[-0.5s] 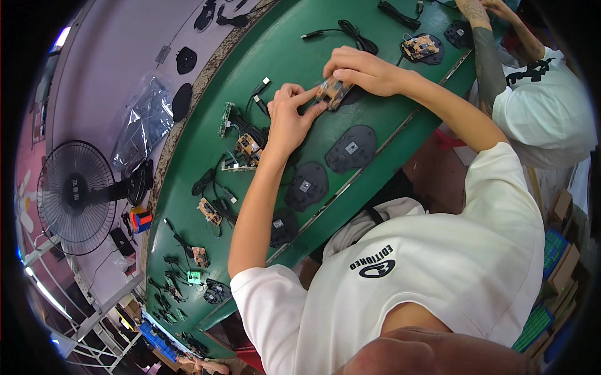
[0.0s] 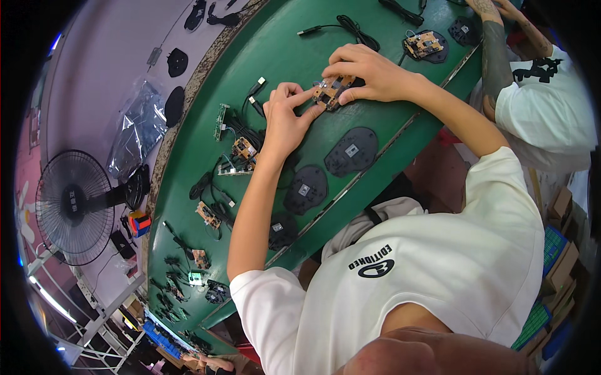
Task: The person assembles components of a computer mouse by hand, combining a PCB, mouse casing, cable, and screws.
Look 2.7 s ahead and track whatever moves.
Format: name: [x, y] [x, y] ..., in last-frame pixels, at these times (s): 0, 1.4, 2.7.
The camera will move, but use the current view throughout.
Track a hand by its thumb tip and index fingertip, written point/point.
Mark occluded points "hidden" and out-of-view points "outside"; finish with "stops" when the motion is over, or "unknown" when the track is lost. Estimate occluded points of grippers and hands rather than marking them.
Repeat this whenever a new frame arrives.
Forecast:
orange mouse circuit board with cable: [333, 90] [334, 88] [334, 78]
left hand: [320, 110]/[315, 87] [328, 107]/[315, 87] [331, 95]/[319, 79]
right hand: [342, 101]/[329, 75] [352, 87]/[335, 74] [338, 73]/[333, 62]

